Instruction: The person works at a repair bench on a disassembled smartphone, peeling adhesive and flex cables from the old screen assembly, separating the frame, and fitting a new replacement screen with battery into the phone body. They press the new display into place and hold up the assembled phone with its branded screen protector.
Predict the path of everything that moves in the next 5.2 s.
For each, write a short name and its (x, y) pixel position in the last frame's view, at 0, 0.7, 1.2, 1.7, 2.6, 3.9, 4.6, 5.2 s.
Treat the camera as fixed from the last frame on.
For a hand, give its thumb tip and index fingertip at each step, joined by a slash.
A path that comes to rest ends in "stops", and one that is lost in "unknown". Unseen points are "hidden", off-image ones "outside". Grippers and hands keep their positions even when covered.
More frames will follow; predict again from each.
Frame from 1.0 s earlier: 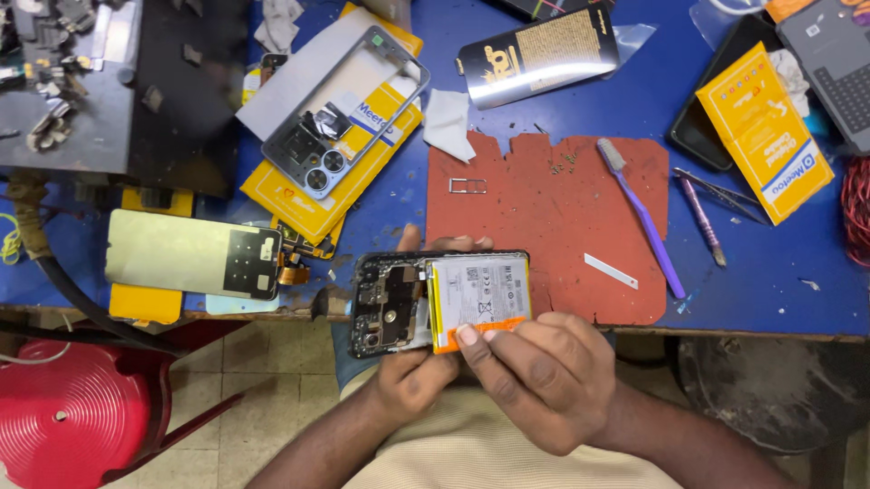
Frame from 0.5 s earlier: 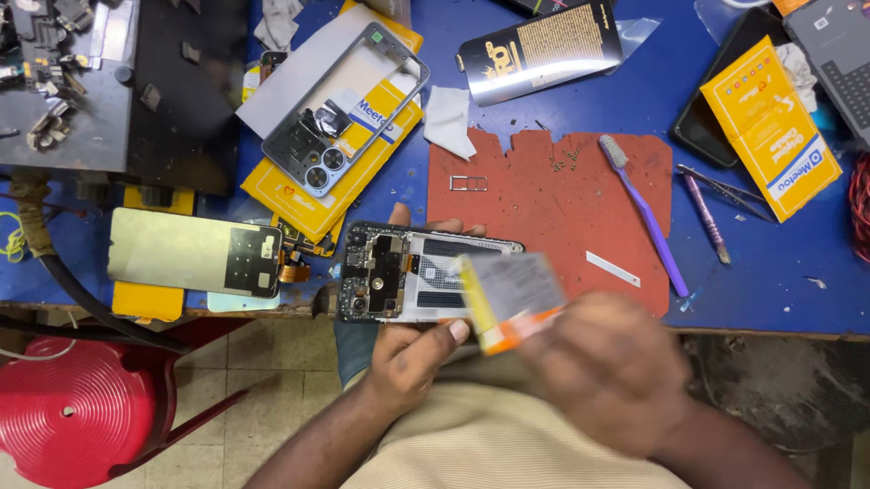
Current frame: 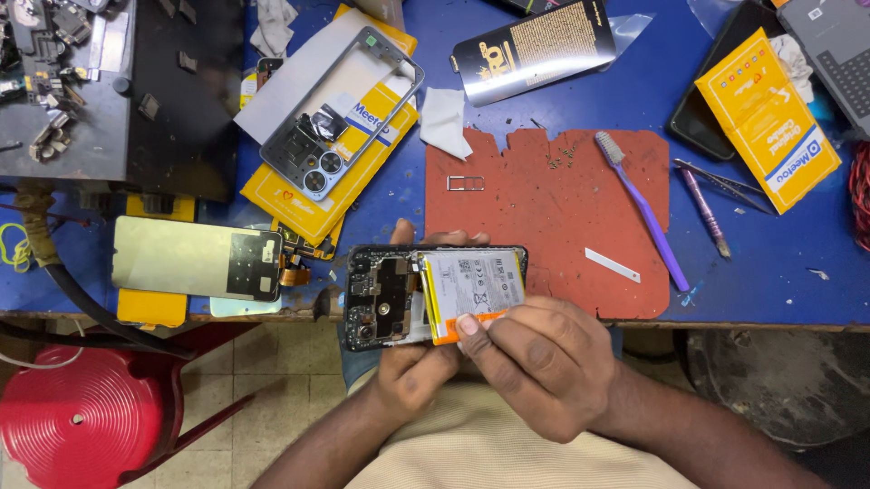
black smartphone body with new screen: (435, 295) (434, 296) (433, 291) (421, 282) (457, 254) (455, 261) (462, 301) (470, 301)
grey phone battery with orange tab: (473, 292) (469, 295) (467, 291) (447, 286) (469, 283) (463, 290) (474, 330) (481, 330)
left hand: (453, 346)/(400, 224) (448, 357)/(411, 226) (450, 352)/(409, 225) (435, 364)/(403, 217) (448, 286)/(457, 256) (442, 285)/(449, 251) (472, 309)/(482, 290) (483, 305)/(483, 305)
right hand: (475, 346)/(467, 317) (473, 356)/(464, 323) (468, 343)/(458, 317) (453, 341)/(432, 303) (512, 314)/(485, 265) (499, 323)/(481, 293) (539, 287)/(534, 262) (519, 288)/(492, 261)

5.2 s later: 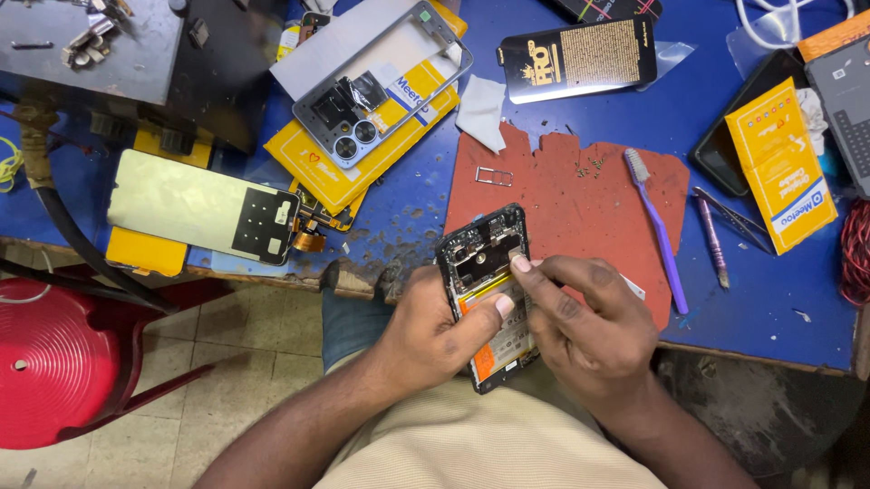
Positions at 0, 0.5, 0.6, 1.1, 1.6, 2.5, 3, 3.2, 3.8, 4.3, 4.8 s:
black smartphone body with new screen: (491, 297) (501, 285) (493, 272) (479, 278) (466, 296) (473, 299) (478, 297) stops
grey phone battery with orange tab: (498, 327) (512, 315) (508, 299) hidden hidden hidden hidden hidden hidden hidden hidden
left hand: (504, 303)/(503, 303) (504, 292)/(520, 258) (505, 277)/(517, 258) (472, 270)/(470, 244) (472, 289)/(464, 262) (484, 295)/(477, 266) (494, 290)/(488, 260) (494, 290)/(487, 260) (499, 286)/(492, 254) stops
right hand: (540, 292)/(523, 260) (557, 277)/(551, 236) (532, 314)/(552, 240) (546, 347)/(503, 288) (523, 319)/(515, 312) (532, 322)/(527, 321) (537, 317)/(538, 315) (539, 317)/(539, 315) (545, 314)/(543, 308) (548, 315)/(544, 310) (541, 311)/(543, 308)

